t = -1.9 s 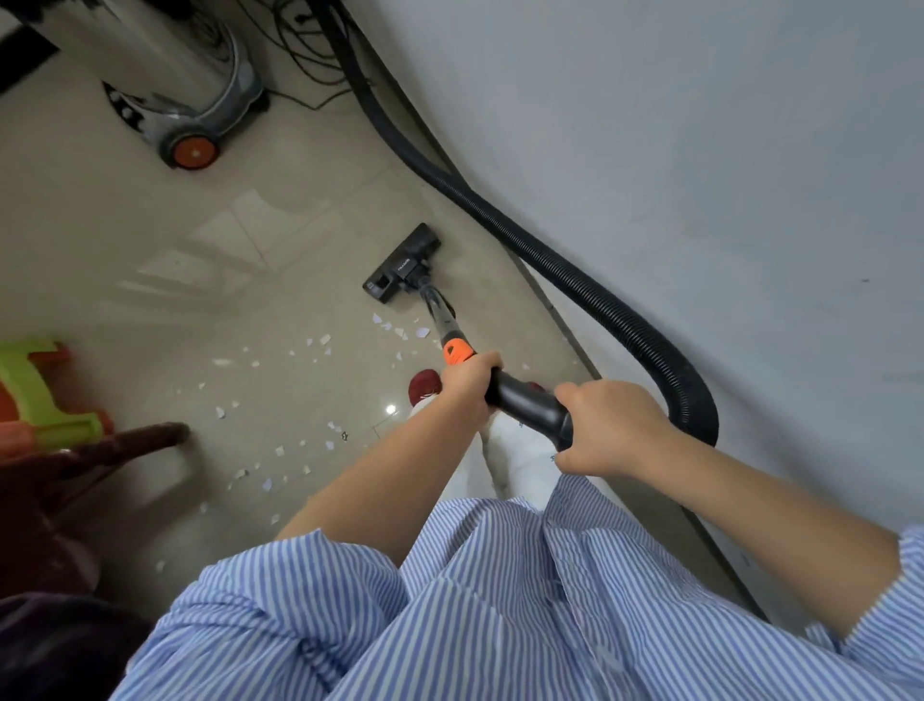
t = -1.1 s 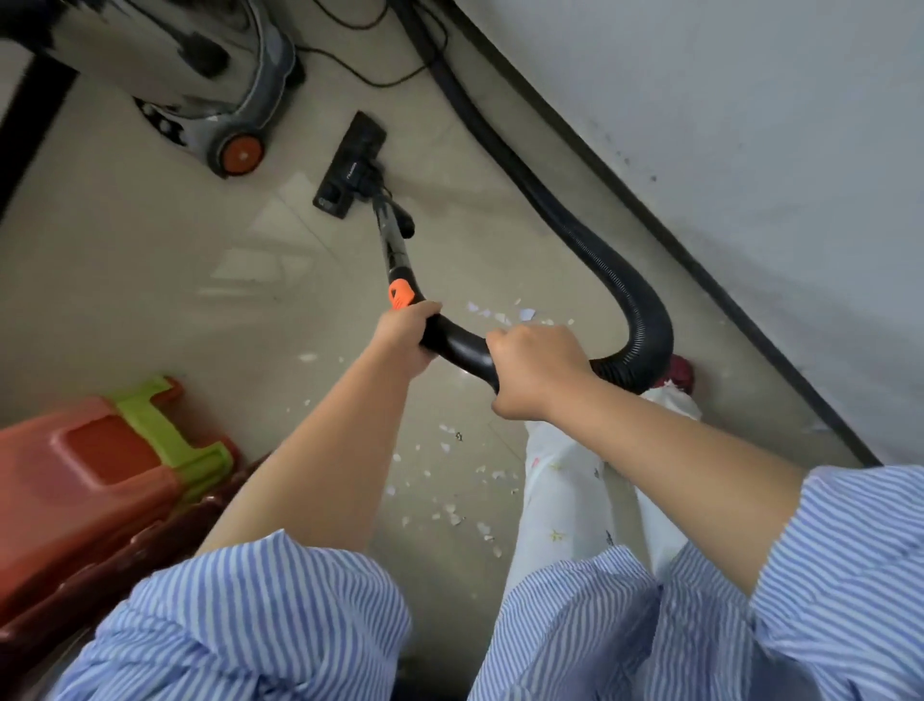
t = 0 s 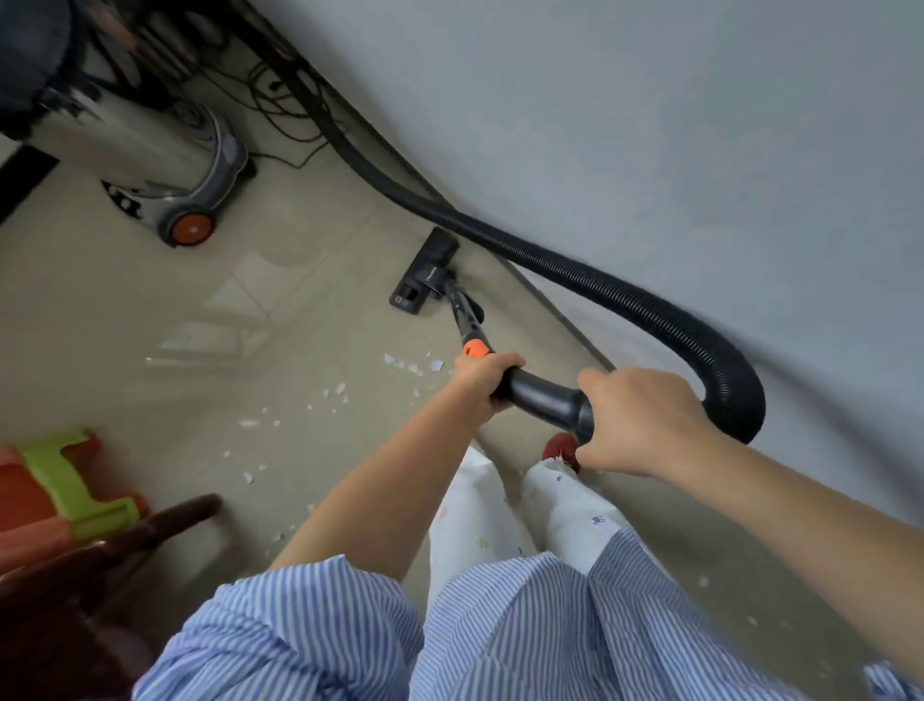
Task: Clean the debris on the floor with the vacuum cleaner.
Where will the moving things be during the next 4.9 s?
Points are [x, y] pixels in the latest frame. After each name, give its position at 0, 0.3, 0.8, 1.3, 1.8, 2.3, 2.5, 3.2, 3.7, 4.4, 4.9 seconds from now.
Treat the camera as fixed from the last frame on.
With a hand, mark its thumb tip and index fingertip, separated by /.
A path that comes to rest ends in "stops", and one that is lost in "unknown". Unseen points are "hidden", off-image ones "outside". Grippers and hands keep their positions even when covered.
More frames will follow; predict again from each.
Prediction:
vacuum cleaner wand with black floor head and hose: [475, 348] [433, 335] [292, 212] [275, 214] [381, 354] [418, 538] [429, 599] [527, 597] [531, 530] [100, 585] [7, 569]
left hand: [525, 362]/[493, 358] [476, 352]/[454, 350] [324, 238]/[320, 245] [324, 237]/[298, 244] [427, 368]/[404, 365] [473, 520]/[451, 510] [488, 563]/[465, 553] [593, 569]/[558, 547] [590, 502]/[551, 493] [181, 536]/[173, 540] [84, 536]/[80, 547]
right hand: [576, 432]/[585, 400] [514, 419]/[522, 394] [338, 265]/[344, 245] [324, 273]/[329, 250] [453, 423]/[460, 391] [530, 639]/[527, 597] outside/[547, 675] outside/[667, 675] [691, 626]/[672, 564] [183, 624]/[185, 565] [57, 606]/[70, 555]

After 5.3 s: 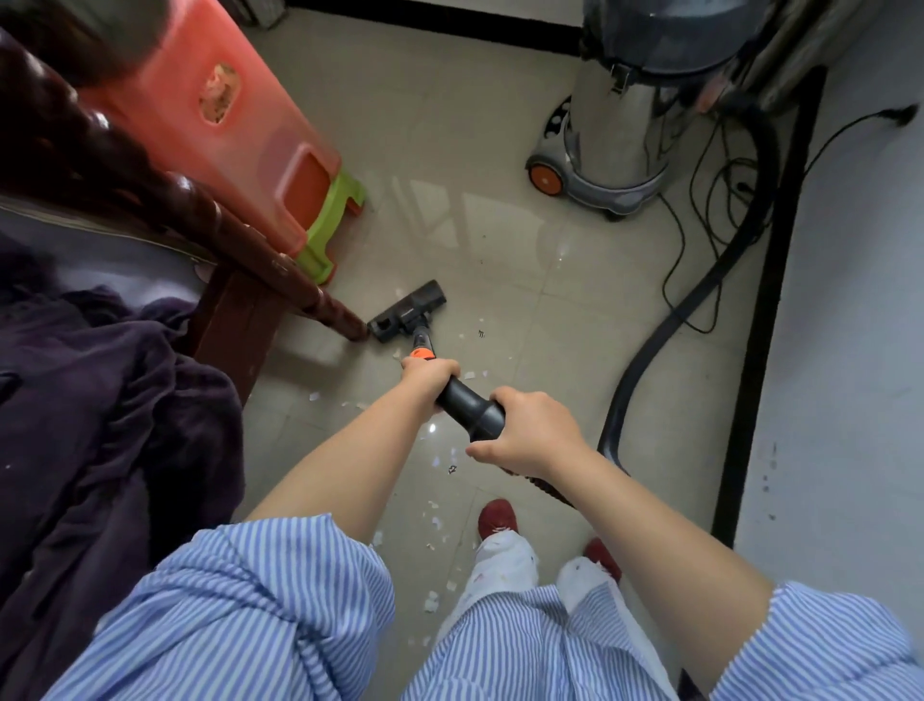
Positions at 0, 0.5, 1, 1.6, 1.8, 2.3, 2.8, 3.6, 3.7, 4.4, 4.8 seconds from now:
vacuum cleaner wand with black floor head and hose: [423, 354] [488, 406] [628, 431] [683, 467] [681, 484] [660, 462] [599, 393] [639, 431] [642, 440] [588, 411] [640, 412]
left hand: [455, 375]/[428, 365] [518, 416]/[493, 405] [654, 432]/[634, 420] [715, 477]/[678, 460] [722, 499]/[659, 486] [687, 479]/[645, 464] [619, 412]/[576, 401] [671, 454]/[618, 442] [681, 469]/[625, 455] [606, 432]/[592, 432] [651, 425]/[653, 423]
right hand: [467, 439]/[489, 412] [572, 488]/[584, 450] [772, 512]/[767, 468] [819, 576]/[806, 523] [823, 611]/[808, 552] [797, 608]/[770, 548] [707, 517]/[694, 475] [762, 561]/[736, 514] [770, 581]/[743, 531] [687, 529]/[674, 495] [784, 539]/[769, 505]

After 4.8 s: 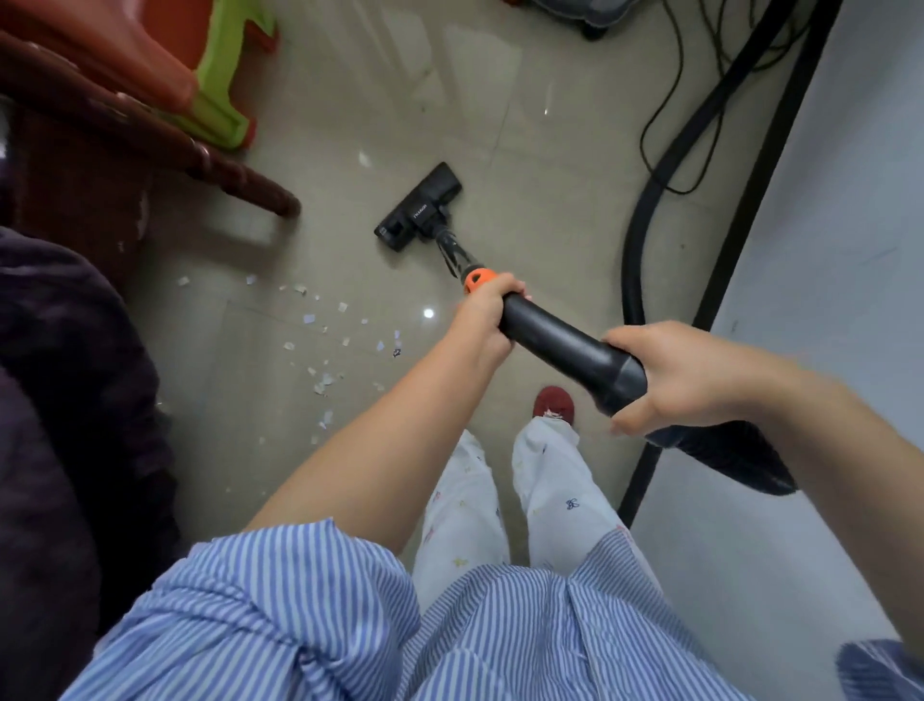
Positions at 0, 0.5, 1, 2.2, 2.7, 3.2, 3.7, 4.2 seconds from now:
vacuum cleaner wand with black floor head and hose: [479, 279] [297, 361] [60, 387] [144, 351] [254, 431] [311, 533] [384, 589] [404, 553]
left hand: [519, 297]/[508, 295] [364, 344]/[344, 351] [141, 376]/[111, 386] [206, 350]/[182, 357] [316, 409]/[292, 434] [379, 486]/[364, 514] [452, 538]/[436, 571] [463, 537]/[448, 547]
right hand: [608, 431]/[602, 391] [450, 496]/[440, 440] [173, 478]/[171, 441] [232, 428]/[232, 402] [384, 527]/[370, 488] [467, 674]/[439, 623] outside outside/[521, 693]

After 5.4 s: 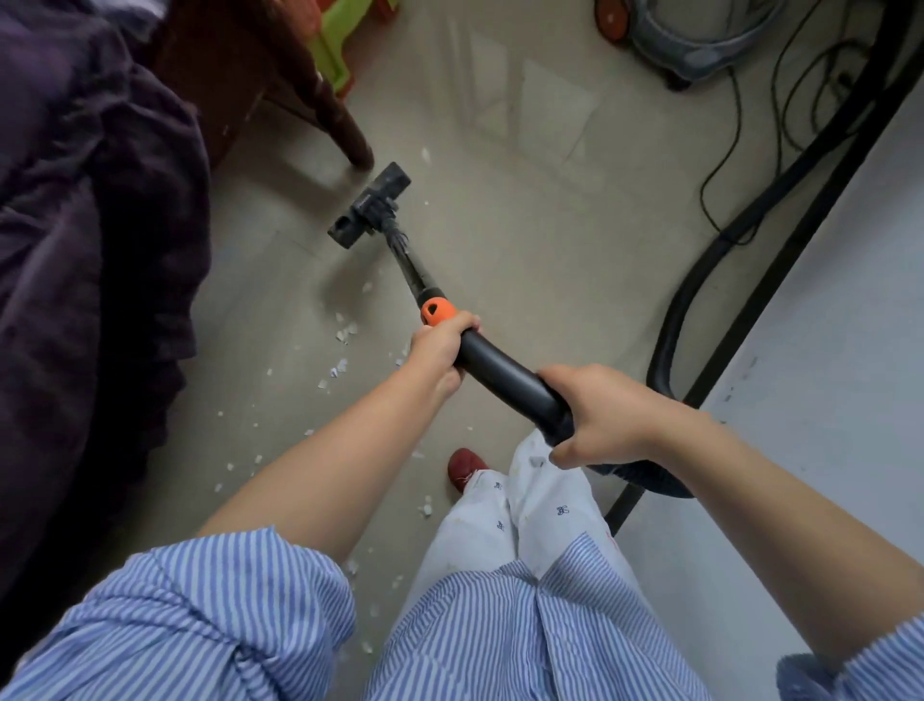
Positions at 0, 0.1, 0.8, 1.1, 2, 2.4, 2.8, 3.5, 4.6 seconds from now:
vacuum cleaner wand with black floor head and hose: [437, 311] [441, 281] [462, 289] [404, 330] [424, 403] [488, 401] [517, 390] [485, 309] [355, 232]
left hand: [478, 328]/[466, 324] [476, 302]/[464, 298] [489, 317]/[478, 312] [436, 351]/[421, 344] [470, 409]/[462, 407] [534, 416]/[519, 414] [557, 407]/[538, 400] [517, 331]/[509, 323] [397, 255]/[385, 247]
right hand: [550, 454]/[539, 412] [540, 422]/[532, 381] [533, 422]/[533, 384] [469, 473]/[473, 431] [511, 549]/[506, 503] [604, 544]/[569, 486] [615, 498]/[616, 474] [580, 403]/[580, 388] [429, 308]/[438, 293]

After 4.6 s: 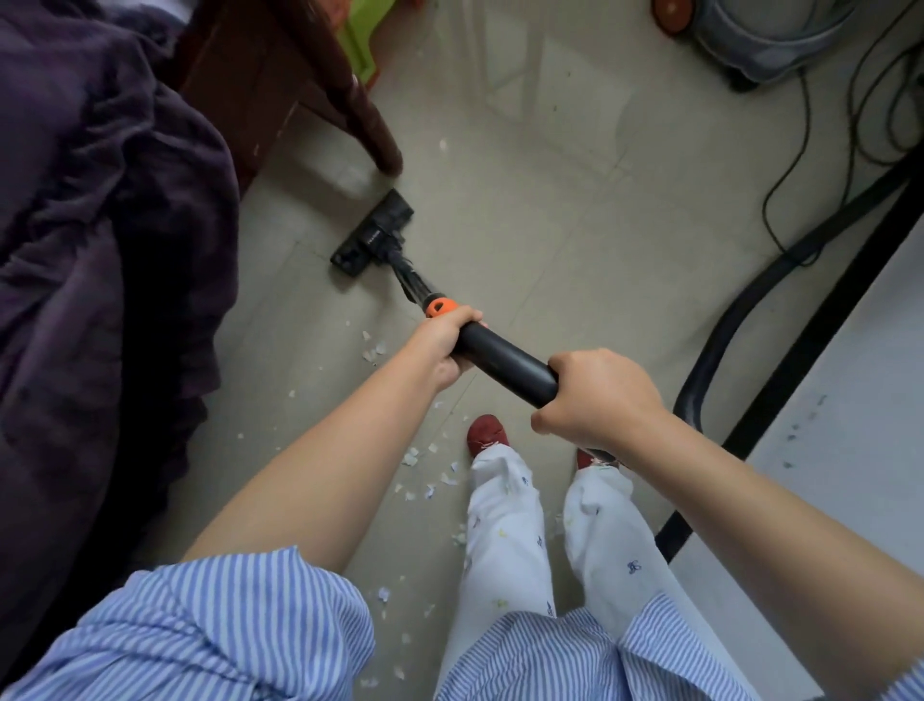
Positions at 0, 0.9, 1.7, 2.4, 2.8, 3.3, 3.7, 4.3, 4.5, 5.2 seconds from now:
vacuum cleaner wand with black floor head and hose: [442, 308] [562, 450] [385, 502] [386, 585] [425, 646] outside outside [540, 608] [521, 572] [362, 431]
left hand: [481, 324]/[472, 320] [586, 441]/[583, 447] [427, 486]/[418, 493] [439, 556]/[429, 566] [477, 593]/[469, 606] [569, 649]/[559, 666] [590, 644]/[583, 664] [585, 594]/[566, 588] [564, 561]/[549, 560] [395, 431]/[390, 434]
right hand: [541, 412]/[552, 395] [697, 591]/[711, 570] [499, 601]/[511, 594] outside/[515, 685] outside outside outside outside [649, 693]/[652, 664] [443, 505]/[444, 489]

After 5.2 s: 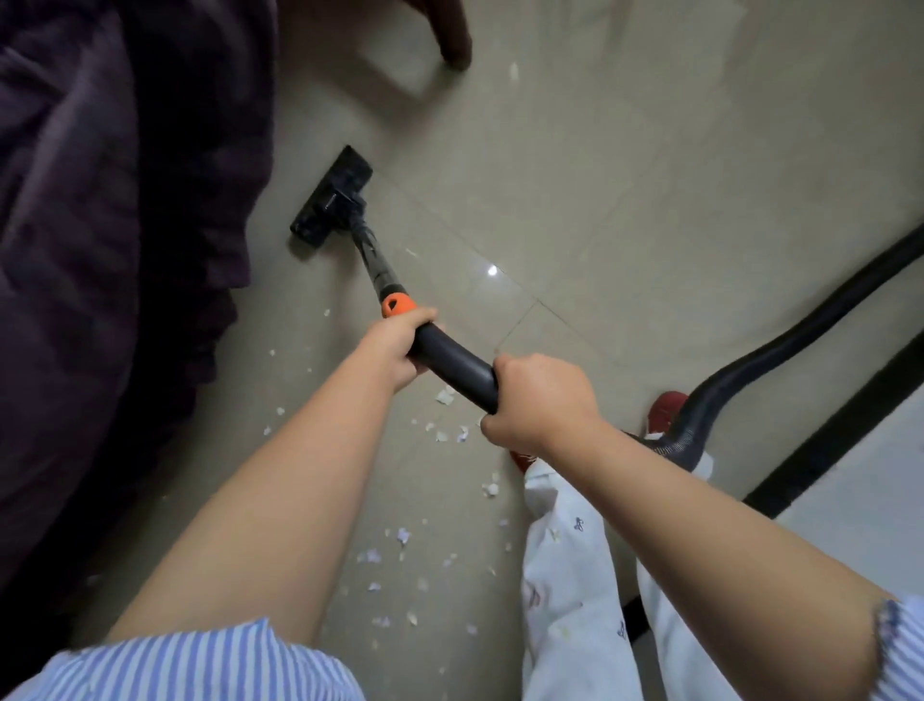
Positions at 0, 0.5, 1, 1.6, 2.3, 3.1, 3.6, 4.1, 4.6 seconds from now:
vacuum cleaner wand with black floor head and hose: [399, 305] [586, 342] [890, 424] [645, 242] [483, 141] outside [727, 146] outside outside
left hand: [438, 321]/[432, 323] [640, 357]/[618, 358] outside/[916, 447] [688, 275]/[674, 272] [523, 195]/[509, 197] outside [729, 207]/[702, 198] [736, 84]/[698, 77] outside
right hand: [493, 405]/[496, 384] [784, 500]/[790, 471] outside [818, 380]/[817, 350] [578, 260]/[586, 244] outside [770, 298]/[788, 303] [788, 159]/[840, 145] outside

